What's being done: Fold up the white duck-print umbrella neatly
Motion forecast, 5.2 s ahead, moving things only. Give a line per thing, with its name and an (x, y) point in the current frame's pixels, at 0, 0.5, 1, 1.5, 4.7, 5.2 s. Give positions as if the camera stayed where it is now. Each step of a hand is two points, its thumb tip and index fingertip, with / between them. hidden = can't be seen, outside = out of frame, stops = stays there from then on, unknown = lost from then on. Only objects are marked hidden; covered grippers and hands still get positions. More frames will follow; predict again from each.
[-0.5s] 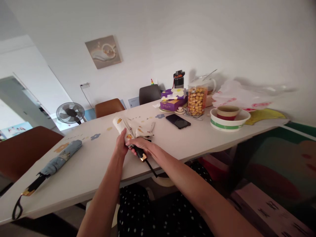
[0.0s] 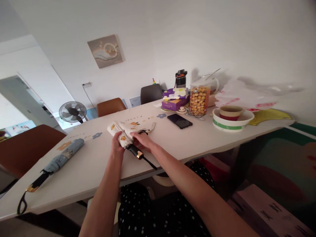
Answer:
left hand: (123, 132)/(125, 128) (120, 133)/(124, 129) (127, 133)/(132, 130) (127, 133)/(130, 129) unknown
right hand: (131, 134)/(130, 137) (134, 133)/(134, 123) (143, 125)/(140, 123) (153, 124)/(153, 123) (128, 134)/(127, 143) (126, 139)/(128, 146)

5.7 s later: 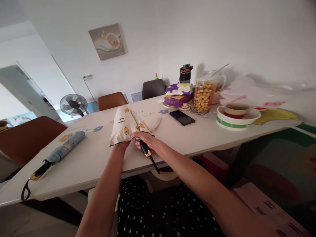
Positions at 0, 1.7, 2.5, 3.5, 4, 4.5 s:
right hand: (131, 136)/(134, 137) (132, 134)/(134, 138) (132, 135)/(134, 138) (132, 130)/(133, 138) (149, 121)/(147, 127) unknown

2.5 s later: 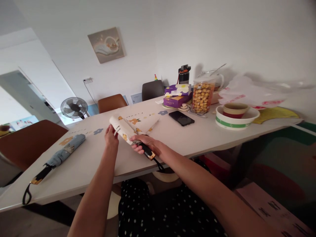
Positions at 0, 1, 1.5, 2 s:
left hand: (113, 125)/(112, 125) (125, 129)/(128, 125) (126, 130)/(128, 126) (128, 130)/(129, 126)
right hand: (131, 137)/(132, 140) (130, 132)/(132, 140) (147, 122)/(146, 128) unknown

